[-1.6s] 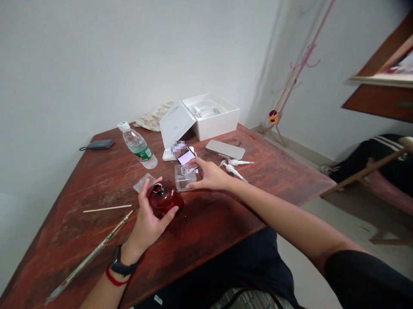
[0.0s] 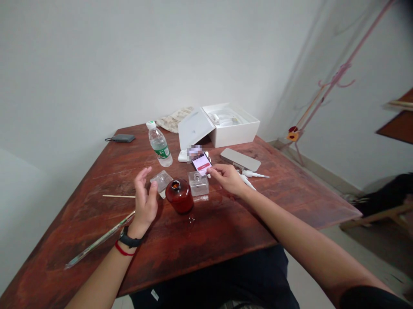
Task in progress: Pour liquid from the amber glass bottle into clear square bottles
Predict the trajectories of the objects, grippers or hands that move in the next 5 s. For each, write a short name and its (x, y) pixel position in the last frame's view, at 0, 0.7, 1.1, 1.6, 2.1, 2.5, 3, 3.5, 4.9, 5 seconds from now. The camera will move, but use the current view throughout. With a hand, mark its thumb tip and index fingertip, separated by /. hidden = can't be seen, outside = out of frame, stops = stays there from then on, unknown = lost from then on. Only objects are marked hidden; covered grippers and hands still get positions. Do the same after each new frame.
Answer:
clear square bottle: (162, 183) (162, 183) (162, 183) (162, 183) (162, 183) (162, 183) (162, 184) (162, 184) (147, 175) (146, 172)
clear square bottle: (199, 184) (199, 184) (199, 184) (199, 184) (199, 184) (199, 184) (199, 184) (198, 184) (181, 175) (181, 175)
left hand: (155, 182)/(148, 169) (158, 182)/(153, 169) (159, 182)/(154, 169) (153, 183)/(154, 170) (150, 185)/(155, 172) (158, 182)/(154, 171) (169, 187)/(151, 171) (168, 188)/(150, 170) (153, 178)/(127, 161) (152, 175)/(125, 156)
right hand: (205, 169)/(205, 176) (207, 170)/(208, 180) (206, 171)/(209, 180) (206, 172)/(210, 182) (206, 173)/(208, 183) (219, 164)/(207, 177) (210, 169)/(214, 179) (203, 188)/(217, 189) (200, 184)/(203, 191) (201, 184)/(204, 191)

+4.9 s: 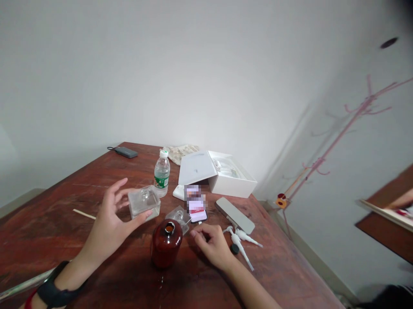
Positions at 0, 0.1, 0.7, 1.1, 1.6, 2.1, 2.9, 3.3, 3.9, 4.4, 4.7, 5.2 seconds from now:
amber glass bottle: (166, 243) (166, 243) (166, 243) (166, 243) (166, 243) (166, 242) (161, 236) (161, 237) (161, 234) stops
clear square bottle: (144, 203) (146, 201) (213, 203) (220, 216) (205, 225) (199, 227) (194, 231) stops
left hand: (149, 209)/(130, 181) (150, 207)/(131, 176) (216, 211)/(203, 173) (221, 229)/(213, 183) (153, 242)/(159, 201) (165, 272)/(166, 217) (162, 253)/(163, 205) (161, 253)/(162, 206) (161, 255)/(162, 205) (161, 254)/(161, 204) stops
right hand: (192, 232)/(191, 242) (193, 231)/(193, 241) (223, 241)/(215, 198) (218, 239)/(216, 204) (204, 248)/(203, 214) (199, 255)/(198, 216) (190, 258)/(191, 219) stops

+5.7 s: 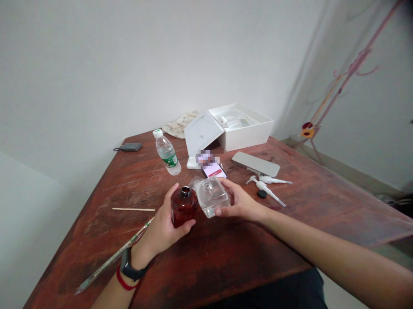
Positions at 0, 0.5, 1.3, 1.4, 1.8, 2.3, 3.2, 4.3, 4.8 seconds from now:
left hand: (192, 219)/(177, 183) (192, 218)/(177, 184) (192, 218)/(177, 184) (192, 218)/(178, 184) (193, 219)/(177, 184) (192, 219)/(177, 184) (193, 220)/(179, 184) (186, 221)/(177, 184) (189, 229)/(181, 191)
right hand: (215, 218)/(208, 187) (215, 218)/(208, 187) (214, 218)/(208, 187) (215, 218)/(208, 186) (215, 219)/(207, 187) (215, 218)/(207, 188) (215, 217)/(209, 187) (220, 218)/(208, 181) (225, 218)/(211, 180)

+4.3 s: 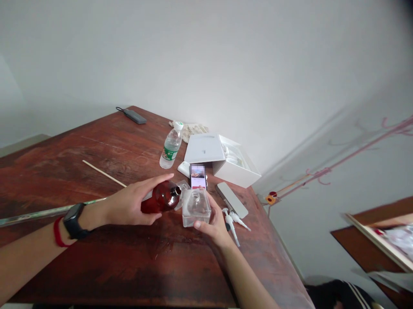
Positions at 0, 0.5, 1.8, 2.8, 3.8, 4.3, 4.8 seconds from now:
amber glass bottle: (161, 198) (161, 201) (163, 204) (165, 204) (168, 210) stops
clear square bottle: (196, 208) (199, 209) (201, 207) (201, 205) (203, 209) (206, 211) (206, 211)
left hand: (159, 213)/(171, 176) (160, 221)/(172, 184) (166, 225)/(175, 185) (169, 225)/(176, 185) (170, 231)/(178, 191) (171, 236)/(178, 194) (171, 237)/(180, 194)
right hand: (194, 226)/(197, 190) (198, 228)/(199, 191) (199, 224)/(205, 189) (200, 220)/(203, 186) (202, 228)/(203, 191) (204, 227)/(207, 190) (205, 228)/(207, 192)

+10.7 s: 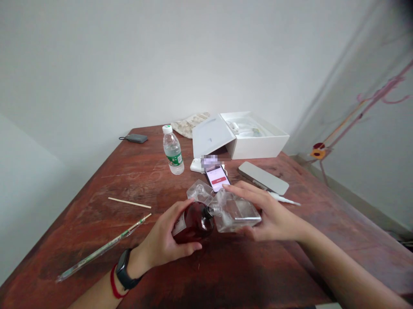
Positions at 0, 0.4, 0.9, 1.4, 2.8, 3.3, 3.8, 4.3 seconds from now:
right hand: (235, 227)/(221, 188) (237, 227)/(220, 188) (237, 227)/(221, 194) (240, 226)/(225, 196) stops

